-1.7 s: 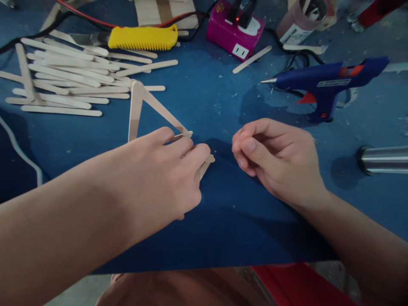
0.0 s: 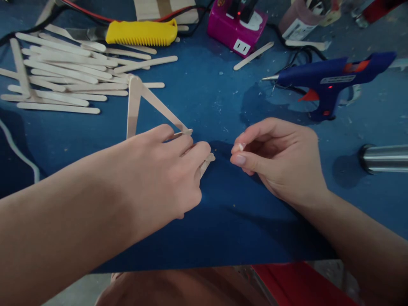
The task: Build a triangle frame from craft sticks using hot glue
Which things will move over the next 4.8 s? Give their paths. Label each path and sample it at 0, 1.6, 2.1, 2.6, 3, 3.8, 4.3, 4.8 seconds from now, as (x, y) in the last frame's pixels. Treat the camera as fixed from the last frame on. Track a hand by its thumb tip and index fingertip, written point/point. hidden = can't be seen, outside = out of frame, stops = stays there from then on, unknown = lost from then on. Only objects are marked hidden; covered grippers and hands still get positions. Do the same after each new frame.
right hand: (217, 167)/(238, 146) (225, 143)/(233, 143) (238, 153)/(255, 152) (236, 131)/(243, 127) (232, 151)/(249, 141) (233, 139)/(241, 136) (227, 153)/(251, 149) (236, 131)/(233, 126)

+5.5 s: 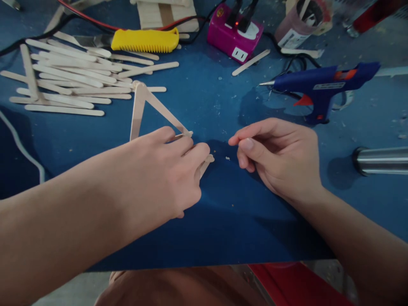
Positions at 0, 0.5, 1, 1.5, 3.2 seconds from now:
right hand: (232, 138)/(237, 138) (235, 129)/(232, 135) (234, 132)/(233, 133) (240, 143)/(243, 144) unknown

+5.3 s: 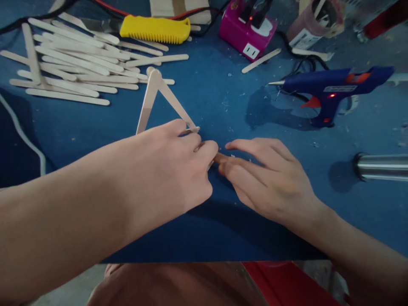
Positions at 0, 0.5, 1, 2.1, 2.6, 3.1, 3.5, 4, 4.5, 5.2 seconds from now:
craft stick triangle frame: (163, 105) (163, 105) (163, 105) (163, 105) (163, 105) (163, 105) (174, 115) (197, 167) (190, 175) (193, 157)
left hand: (184, 176)/(188, 178) (186, 186)/(189, 174) unknown
right hand: (222, 160)/(214, 168) (224, 157)/(218, 167) (232, 154)/(226, 171) (251, 151)/(249, 156) (250, 168)/(253, 170) unknown

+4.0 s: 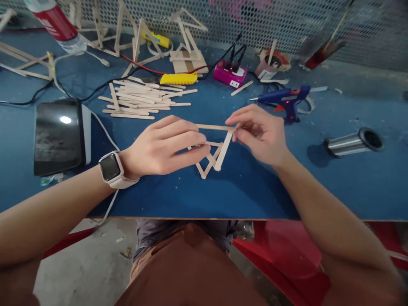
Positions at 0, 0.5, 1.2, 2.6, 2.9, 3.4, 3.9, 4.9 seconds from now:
left hand: (200, 151)/(205, 154) (201, 157)/(207, 159) (192, 155)/(214, 156) (194, 157)/(208, 152) (187, 159)/(218, 154) (186, 155)/(220, 154) (184, 158)/(217, 152) (186, 148)/(227, 146)
right hand: (231, 129)/(224, 126) (236, 123)/(225, 133) (219, 149)/(216, 137) (218, 146)/(220, 144) (220, 143)/(220, 143) (222, 146)/(221, 148) (226, 146)/(217, 146) (220, 144)/(223, 141)

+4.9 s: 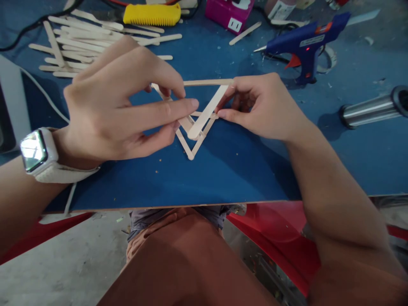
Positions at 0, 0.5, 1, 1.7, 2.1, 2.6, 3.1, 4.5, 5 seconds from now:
craft stick triangle frame: (194, 100) (197, 105) (198, 105) (198, 104) (200, 105) (199, 109) (197, 111) (202, 80) (202, 80)
left hand: (163, 119)/(213, 103) (166, 127)/(206, 113) (166, 129)/(211, 112) (163, 129)/(205, 112) (170, 131)/(197, 114) (176, 151)/(199, 124) (183, 141)/(197, 128) (192, 142)/(205, 107) (192, 142)/(201, 105)
right hand: (210, 113)/(215, 110) (218, 114)/(212, 103) (215, 109)/(213, 104) (216, 107)/(213, 104) (216, 87)/(227, 89) (239, 58)/(244, 59) (266, 63)/(254, 49) (232, 88)/(240, 80) (227, 97)/(243, 93)

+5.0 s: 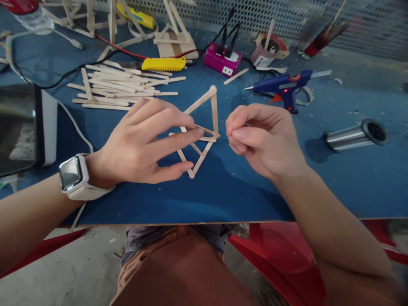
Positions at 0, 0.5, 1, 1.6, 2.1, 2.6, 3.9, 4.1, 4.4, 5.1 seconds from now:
left hand: (193, 165)/(201, 136) (188, 152)/(197, 131) (189, 163)/(194, 158) (191, 162)/(192, 157) (175, 134)/(185, 127) (90, 18)/(128, 43) (95, 19)/(146, 91) (101, 29)/(139, 99) (123, 46)/(140, 104) (126, 46)/(142, 107)
right hand: (221, 133)/(233, 130) (221, 120)/(232, 116) (199, 43)/(211, 57) (159, 89)/(157, 98) (147, 63)/(148, 70) (118, 6)/(143, 27) (87, 32)/(122, 54) (88, 37)/(123, 59) (71, 36)/(124, 57) (71, 18)/(131, 48)

